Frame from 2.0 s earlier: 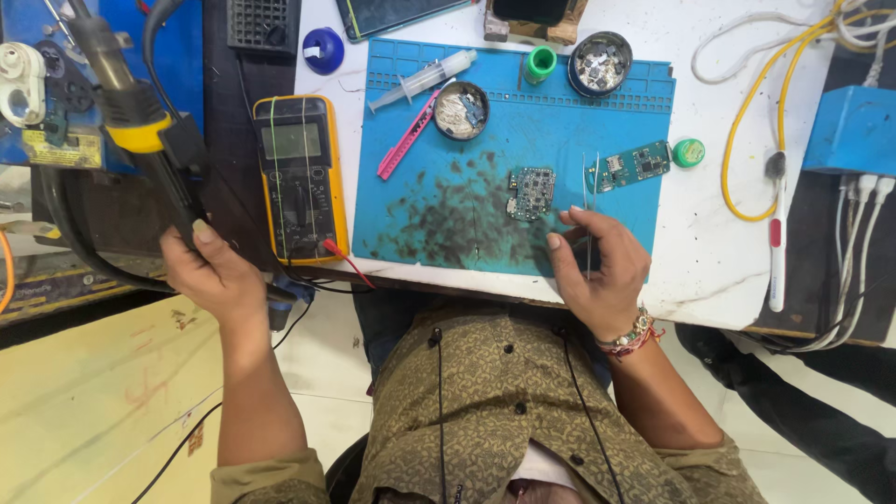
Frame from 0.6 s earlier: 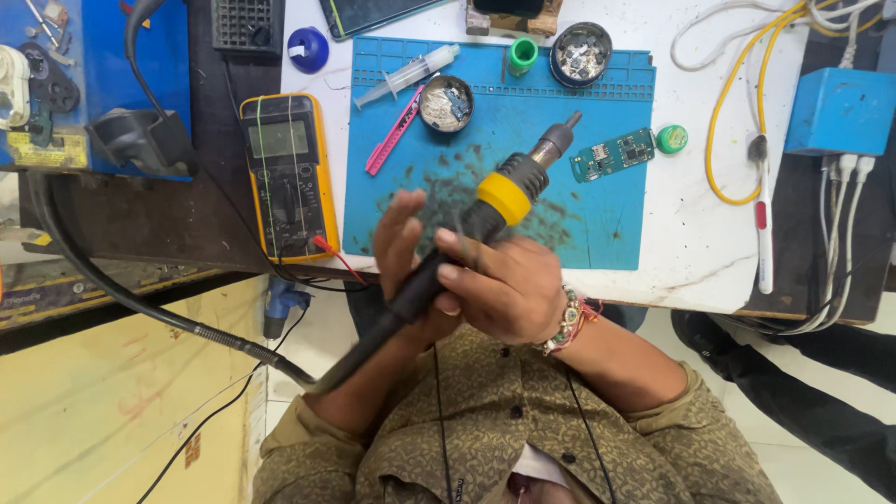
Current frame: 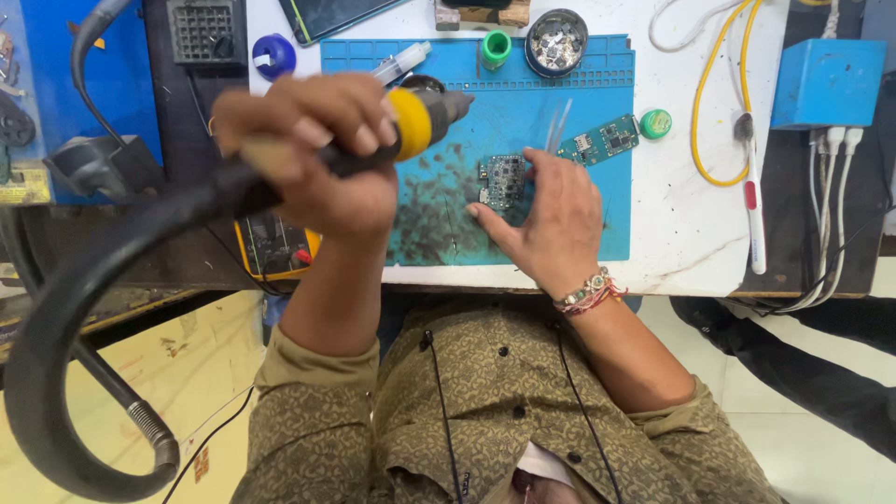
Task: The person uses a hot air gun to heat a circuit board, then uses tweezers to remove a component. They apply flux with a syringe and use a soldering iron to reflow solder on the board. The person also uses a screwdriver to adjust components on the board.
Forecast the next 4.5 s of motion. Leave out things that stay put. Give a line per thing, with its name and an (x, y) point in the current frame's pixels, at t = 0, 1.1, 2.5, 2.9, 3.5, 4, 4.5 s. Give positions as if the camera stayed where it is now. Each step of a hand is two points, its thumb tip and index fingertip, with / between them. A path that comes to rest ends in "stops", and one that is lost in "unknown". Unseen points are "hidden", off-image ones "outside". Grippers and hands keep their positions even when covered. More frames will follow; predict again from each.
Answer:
black hot air gun with yellow collar: (403, 126) (463, 129) (470, 129) stops
metal tweezers: (556, 137) (582, 200) (558, 215) stops
left hand: (282, 148)/(297, 126) (455, 46)/(449, 79) (471, 51)/(461, 81) (474, 56)/(461, 86) stops
right hand: (478, 210)/(529, 153) (572, 190)/(579, 172) (551, 208)/(557, 200) stops

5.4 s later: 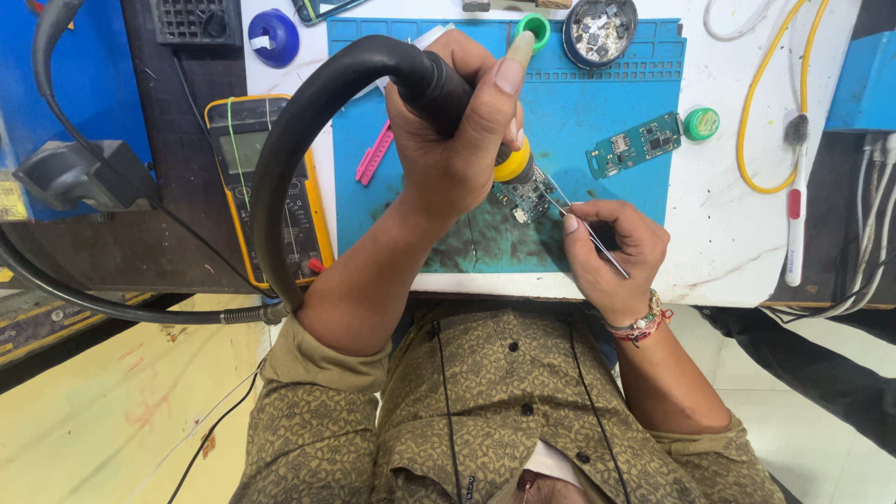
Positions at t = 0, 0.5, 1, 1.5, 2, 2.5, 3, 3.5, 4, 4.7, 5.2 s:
black hot air gun with yellow collar: (505, 153) (508, 153) (508, 153) (507, 154) (506, 152) (507, 152) (507, 153) (507, 153) (506, 154) (208, 246) (48, 157)

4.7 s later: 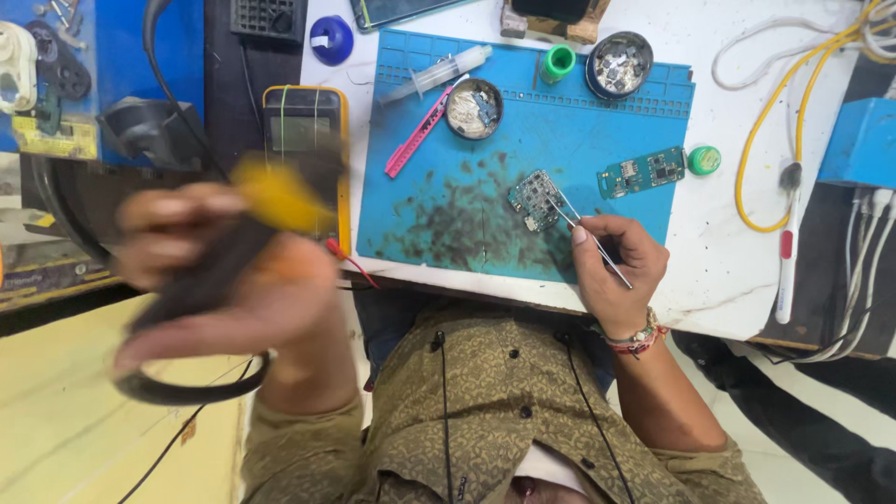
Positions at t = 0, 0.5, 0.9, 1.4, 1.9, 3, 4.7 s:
black hot air gun with yellow collar: (277, 199) (135, 130) (145, 148) stops
metal tweezers: (589, 239) (582, 242) (583, 243) (605, 230) (598, 236) (701, 219) (680, 203)
left hand: (138, 342)/(194, 246) (119, 228)/(171, 207) (196, 255)/(261, 245) (546, 247)/(516, 154) (537, 243)/(531, 157) (532, 245)/(537, 163) (538, 249)/(527, 168)
right hand: (582, 230)/(587, 224) (573, 233)/(576, 226) (576, 234)/(579, 226) (603, 227)/(603, 201) (587, 226)/(592, 210) (665, 234)/(727, 195) outside

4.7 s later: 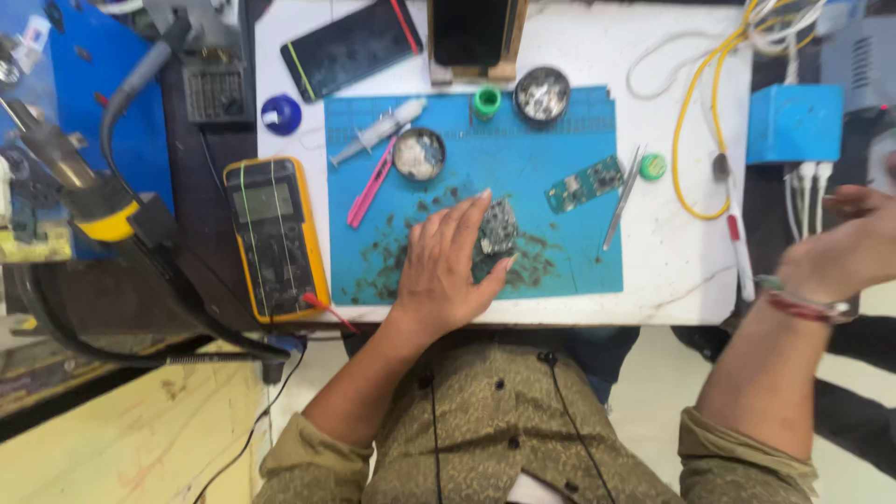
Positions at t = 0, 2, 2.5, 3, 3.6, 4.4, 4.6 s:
green-handled soldering iron: hidden outside (626, 158) (590, 274) (580, 274) stops

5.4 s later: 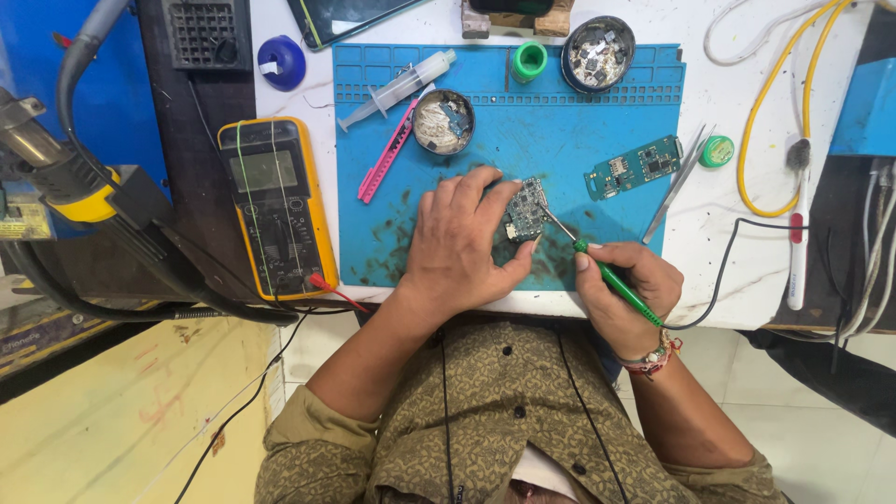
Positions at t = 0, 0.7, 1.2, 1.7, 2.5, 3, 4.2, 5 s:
green-handled soldering iron: (602, 267) (616, 263) (629, 260) (610, 267) (600, 269) (599, 267) (614, 265) hidden
left hand: (527, 249)/(512, 184) (523, 246)/(449, 182) (523, 246)/(491, 153) (505, 238)/(485, 149) (507, 237)/(480, 143) (507, 235)/(481, 141) (513, 247)/(493, 178) outside
right hand: (584, 256)/(594, 250) (606, 253)/(616, 246) (621, 251)/(632, 243) (593, 253)/(604, 246) (580, 255)/(594, 251) (580, 254)/(591, 251) (601, 253)/(611, 247) outside

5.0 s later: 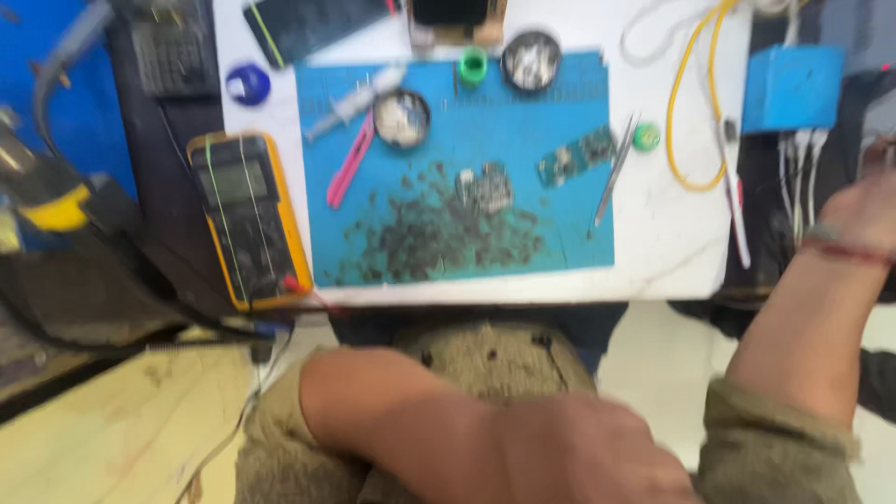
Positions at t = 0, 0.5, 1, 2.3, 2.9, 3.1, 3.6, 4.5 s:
metal tweezers: (615, 172) (615, 172) (615, 172) (745, 195) (647, 222) (648, 212) (613, 182) (568, 154)
clear plastic flux syringe: (357, 101) (357, 101) (357, 101) (357, 101) (318, 97) (384, 145) (476, 122) (479, 121)
left hand: outside/(652, 495) (444, 233)/(422, 252) (451, 234)/(438, 217) (349, 135)/(337, 78) (322, 138)/(306, 96) (402, 157)/(390, 133) (492, 136)/(471, 110) (493, 135)/(473, 118)

